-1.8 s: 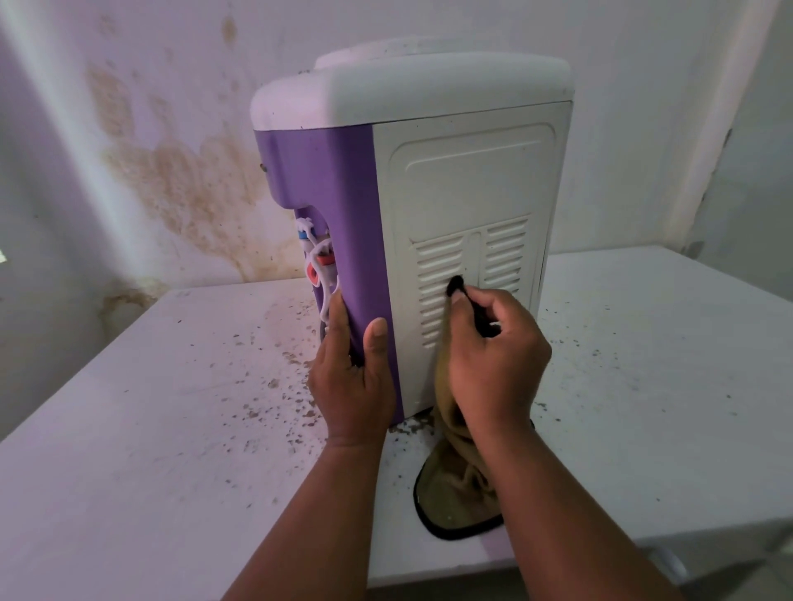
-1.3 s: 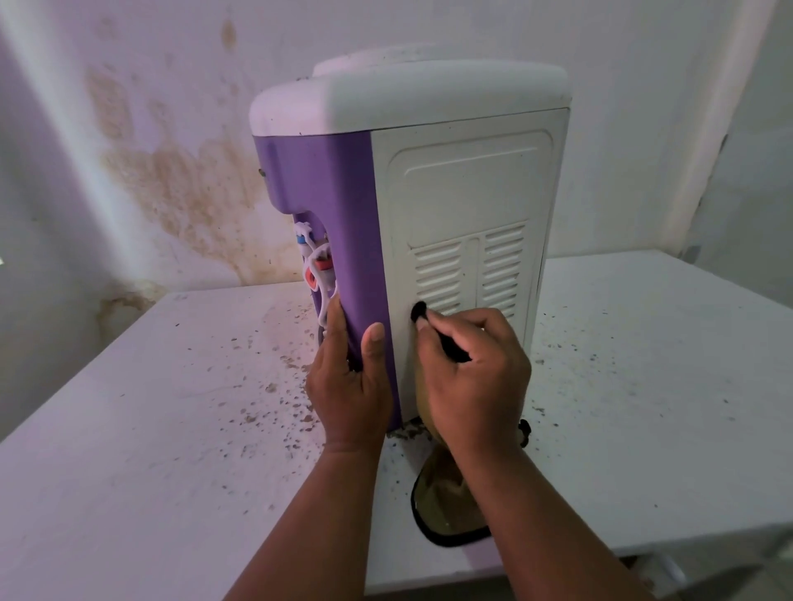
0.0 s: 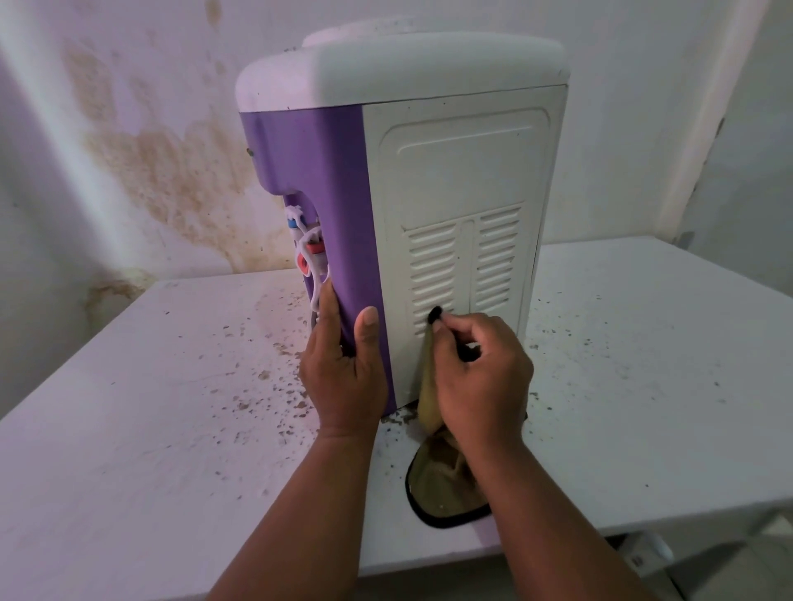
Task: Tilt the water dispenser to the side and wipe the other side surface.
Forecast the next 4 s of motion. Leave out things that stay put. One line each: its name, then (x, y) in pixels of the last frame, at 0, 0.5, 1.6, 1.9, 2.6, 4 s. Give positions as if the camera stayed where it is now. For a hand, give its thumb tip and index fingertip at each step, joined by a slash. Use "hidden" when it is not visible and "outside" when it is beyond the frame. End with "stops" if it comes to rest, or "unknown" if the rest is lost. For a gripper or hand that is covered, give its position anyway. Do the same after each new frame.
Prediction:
olive green cloth with black trim: (441, 446) (436, 458) (436, 475) (439, 478) (413, 388) (349, 422)
left hand: (365, 303)/(325, 270) (362, 306)/(324, 275) (382, 362)/(334, 317) (400, 392)/(392, 380) (353, 203)/(345, 195) (426, 409)/(433, 392)
right hand: (443, 326)/(447, 320) (438, 337)/(442, 331) (422, 364)/(425, 359) (411, 363)/(412, 363) (465, 296)/(485, 267) (508, 308)/(544, 274)

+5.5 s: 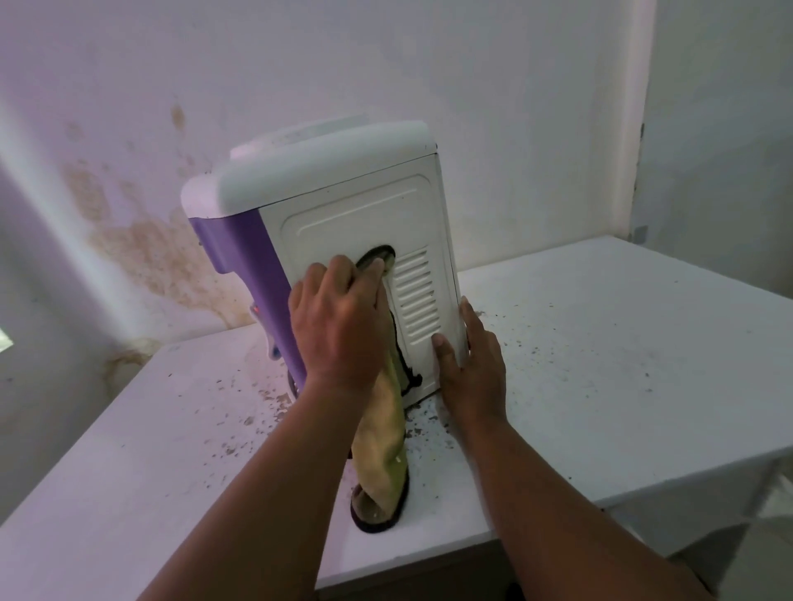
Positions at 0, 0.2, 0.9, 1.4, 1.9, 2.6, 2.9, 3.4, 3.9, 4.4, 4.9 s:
purple and white water dispenser: (335, 248) (331, 256) (332, 248) (329, 252) (326, 256) (326, 259) stops
olive green cloth with black trim: (382, 421) (389, 439) (400, 427) (405, 424) (408, 427) (414, 427) (404, 424) (406, 428) (410, 440) (416, 446) (416, 445)
left hand: (366, 276)/(366, 269) (379, 310)/(381, 305) (388, 285)/(395, 278) (394, 286)/(401, 279) (393, 296)/(401, 285) (409, 297)/(412, 287) (382, 308)/(388, 297) (384, 321)/(387, 315) (401, 319)/(407, 307) (410, 328)/(417, 311) (394, 343)/(404, 330)

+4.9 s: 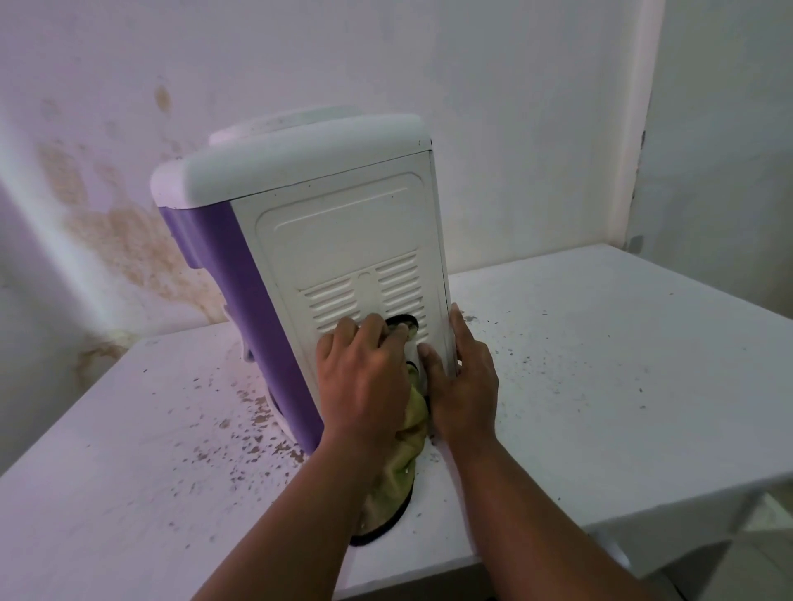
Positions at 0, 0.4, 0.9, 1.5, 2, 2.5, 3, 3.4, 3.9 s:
olive green cloth with black trim: (399, 459) (399, 451) (404, 463) (406, 467) (383, 494) (368, 460) (378, 458) (387, 451) (388, 449)
left hand: (380, 350)/(391, 336) (375, 353)/(386, 343) (398, 354)/(406, 348) (395, 370)/(408, 356) (371, 387)/(381, 362) (359, 223)/(341, 145) (360, 223)/(333, 137) stops
right hand: (426, 344)/(462, 307) (427, 344)/(461, 306) (435, 345)/(461, 307) (455, 348)/(462, 314) (398, 381)/(407, 376) (399, 386)/(401, 371) (415, 378)/(418, 372) (439, 376)/(435, 366) (454, 383)/(441, 380)

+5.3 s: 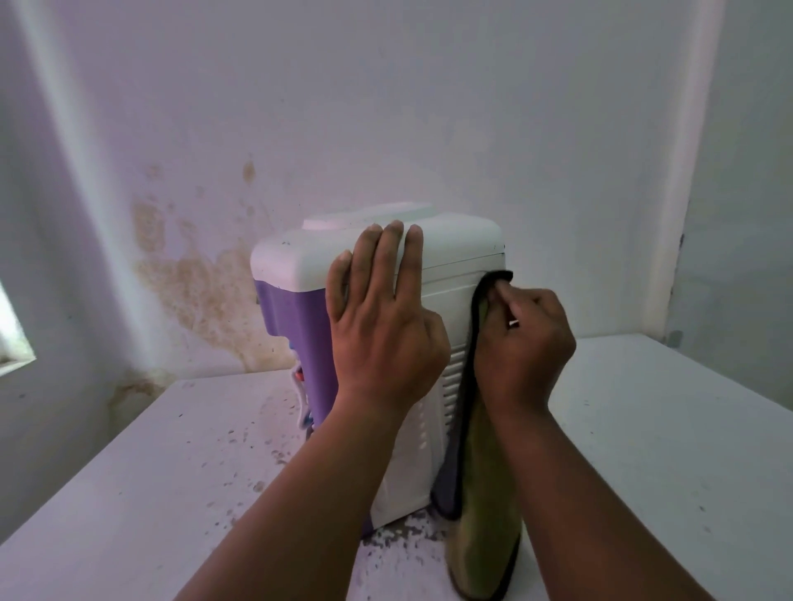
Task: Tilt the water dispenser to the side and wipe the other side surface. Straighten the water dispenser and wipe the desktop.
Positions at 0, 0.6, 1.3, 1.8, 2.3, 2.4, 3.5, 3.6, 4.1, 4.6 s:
purple and white water dispenser: (382, 353) (376, 357) (379, 353) (379, 353) (385, 339) (389, 335) (393, 329) stops
olive green cloth with black trim: (481, 465) (461, 441) (397, 553) (451, 534) (427, 540) (431, 538) (419, 523) (432, 517) (480, 497) (480, 498)
left hand: (414, 308)/(402, 226) (406, 303)/(407, 229) (288, 367)/(305, 309) (267, 467)/(259, 378) (314, 477)/(288, 386) (311, 481)/(293, 388) (361, 471)/(328, 405) (366, 474)/(327, 410) (387, 474)/(326, 433) (392, 465)/(328, 434)
right hand: (504, 301)/(503, 289) (476, 280)/(478, 268) (375, 452)/(379, 442) (394, 477)/(386, 458) (288, 519)/(371, 429) (298, 517)/(376, 427) (418, 465)/(472, 387) (430, 467)/(485, 386) (455, 465)/(492, 384) (459, 455)/(492, 394)

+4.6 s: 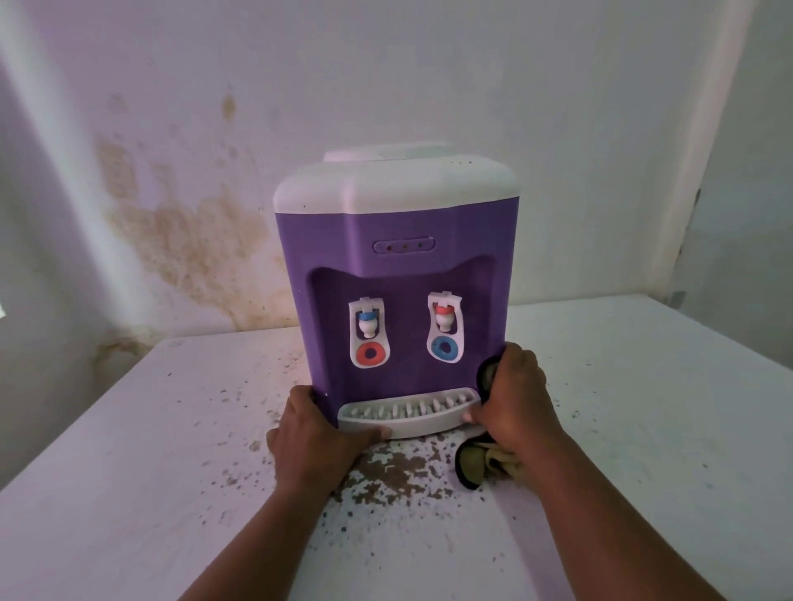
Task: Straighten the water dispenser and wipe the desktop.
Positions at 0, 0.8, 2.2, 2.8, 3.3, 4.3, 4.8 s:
olive green cloth with black trim: (483, 456) (462, 428) (346, 370) (397, 532) (399, 519) (376, 525) (334, 531)
left hand: (393, 425)/(326, 393) (405, 334)/(405, 346) (227, 254)/(235, 259) (288, 476)/(272, 497) (327, 502)/(284, 509) (289, 482)/(281, 510) (309, 500)/(277, 528)
right hand: (463, 414)/(498, 353) (408, 298)/(415, 302) (469, 239)/(455, 238) (484, 436)/(483, 454) (471, 483)/(505, 471) (412, 434)/(422, 446) (358, 494)/(375, 457)

